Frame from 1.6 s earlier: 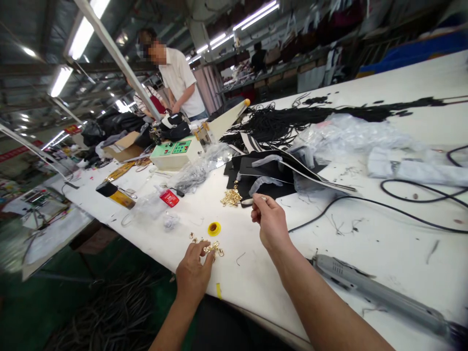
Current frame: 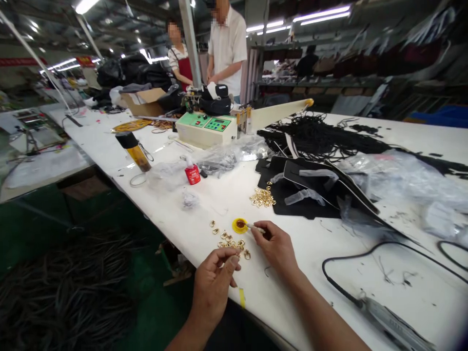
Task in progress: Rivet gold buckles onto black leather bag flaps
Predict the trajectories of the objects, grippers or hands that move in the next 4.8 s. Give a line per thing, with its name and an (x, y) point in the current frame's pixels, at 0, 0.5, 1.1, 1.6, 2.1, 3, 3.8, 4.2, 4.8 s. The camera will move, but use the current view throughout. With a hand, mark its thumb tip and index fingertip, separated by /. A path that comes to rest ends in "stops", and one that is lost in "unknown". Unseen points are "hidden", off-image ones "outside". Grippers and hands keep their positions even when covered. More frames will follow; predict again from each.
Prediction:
small pointed glue applicator: (255, 229) (254, 229) (260, 230) (270, 237) (264, 241) (267, 240) (300, 220) (312, 218) (320, 218)
gold buckle: (238, 253) (225, 245) (231, 247) (234, 245) (235, 249) (243, 256) (233, 244) hidden hidden
left hand: (235, 255)/(236, 253) (226, 247)/(223, 243) (232, 252)/(225, 243) (237, 252)/(228, 242) (238, 255)/(229, 246) (246, 260)/(234, 253) (234, 250)/(232, 241) (258, 205)/(257, 204) (260, 203)/(261, 203)
right hand: (252, 227)/(253, 227) (249, 228)/(250, 228) (263, 228)/(260, 226) (264, 235)/(260, 233) (259, 238)/(257, 242) (256, 236)/(261, 249) (311, 213)/(301, 219) (327, 211)/(317, 218) (335, 211)/(322, 218)

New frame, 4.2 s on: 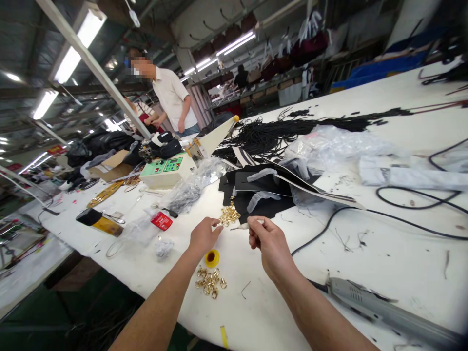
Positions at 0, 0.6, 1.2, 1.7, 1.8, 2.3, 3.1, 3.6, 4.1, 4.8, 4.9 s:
small pointed glue applicator: (243, 226) (246, 224) (229, 239) (218, 266) (220, 265) (218, 269) (221, 260) (224, 268) (193, 238) (182, 243) (182, 243)
gold buckle: hidden (225, 219) (205, 262) (201, 291) (200, 292) (202, 293) (210, 294) (208, 292) (200, 293) (198, 296) (196, 297)
left hand: (219, 226)/(220, 224) (223, 221)/(224, 222) (205, 262)/(203, 264) (202, 294)/(196, 293) (202, 294)/(196, 293) (203, 295)/(197, 293) (212, 298)/(207, 298) (209, 295)/(205, 296) (202, 296)/(200, 296) (191, 302)/(197, 294) (193, 307)/(198, 294)
right hand: (249, 216)/(250, 224) (255, 213)/(253, 221) (232, 232)/(234, 237) (205, 272)/(210, 274) (205, 272)/(209, 274) (206, 272)/(209, 275) (205, 270)/(217, 276) (207, 274)/(217, 282) (185, 245)/(185, 237) (179, 241)/(180, 234) (187, 256)/(189, 250)

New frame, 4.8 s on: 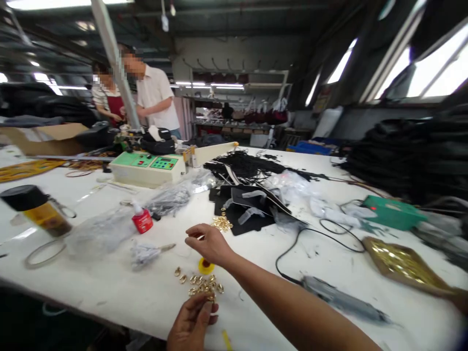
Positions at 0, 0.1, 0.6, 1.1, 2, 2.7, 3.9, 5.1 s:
black leather flap with beige backing: (257, 201) (257, 201) (257, 201) (257, 201) (285, 218) (302, 275) (319, 337) (328, 335)
gold buckle: (210, 297) (208, 298) outside (363, 319) hidden (414, 339) (422, 350) outside
left hand: (209, 302)/(202, 297) (212, 306)/(204, 298) outside (359, 333)/(321, 312) (304, 214)/(297, 218) outside/(355, 314) outside/(355, 328) outside
right hand: (187, 241)/(185, 235) (204, 255)/(203, 250) outside (368, 325)/(358, 325) (353, 278)/(346, 280) outside outside outside

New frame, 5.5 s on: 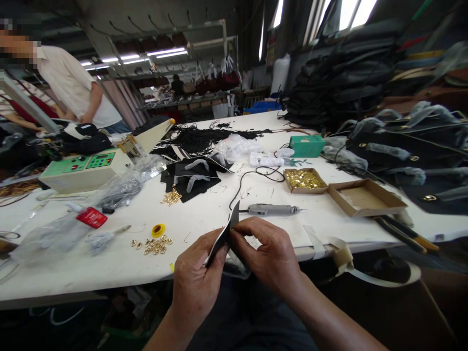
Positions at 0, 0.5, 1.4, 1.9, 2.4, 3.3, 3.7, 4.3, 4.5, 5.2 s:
black leather flap with beige backing: (224, 239) (227, 242) (233, 275) (224, 269) (228, 252) (226, 267) (228, 264) (225, 261) (222, 263) (227, 250)
left hand: (224, 247)/(230, 231) (222, 253)/(230, 233) (226, 253)/(225, 232) (218, 229)/(216, 221) (218, 223)/(216, 218) (219, 237)/(218, 231) (219, 239)/(219, 233) (219, 238)/(217, 223) (221, 239)/(223, 233) (222, 243)/(222, 237)
right hand: (235, 232)/(232, 237) (235, 234)/(231, 239) (233, 226)/(232, 238) (221, 221)/(220, 231) (219, 218)/(221, 224) (225, 235)/(227, 235) (227, 236)/(230, 236) (229, 237)/(232, 237) (228, 237)/(231, 237) (299, 208)/(297, 210)

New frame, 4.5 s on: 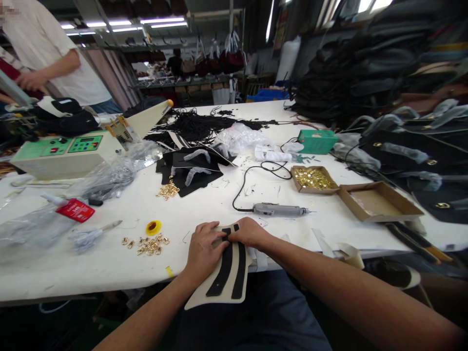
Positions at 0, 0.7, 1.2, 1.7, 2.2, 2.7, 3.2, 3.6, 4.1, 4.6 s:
black leather flap with beige backing: (223, 269) (227, 252) (228, 252) (222, 269) (223, 269) (225, 268) (226, 267) (227, 270) (227, 268) (226, 265)
right hand: (230, 240)/(234, 240) (310, 212)/(306, 213) (315, 206)/(311, 206) (308, 203)/(312, 209) (280, 223)/(281, 227) (270, 237)/(272, 239) (231, 234)/(234, 239) (224, 237)/(225, 241) (222, 238)/(225, 237) (240, 221)/(240, 219)

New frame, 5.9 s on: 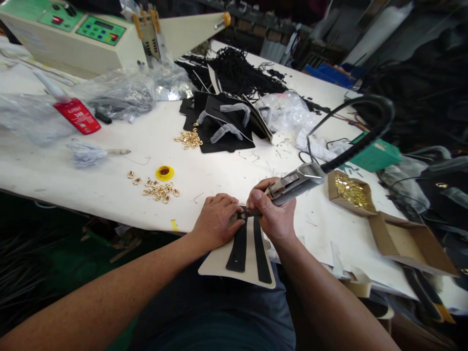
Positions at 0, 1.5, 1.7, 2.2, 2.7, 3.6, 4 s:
black leather flap with beige backing: (241, 250) (243, 241) (252, 257) (241, 258) (247, 304) (221, 290) (172, 281)
gray electric screwdriver: hidden (279, 164) (276, 195) (277, 200) stops
left hand: (242, 221)/(242, 213) (242, 221)/(242, 201) (241, 221)/(237, 197) (206, 248)/(190, 230) (223, 278)/(223, 265) (216, 259)/(207, 227) (173, 267)/(182, 249)

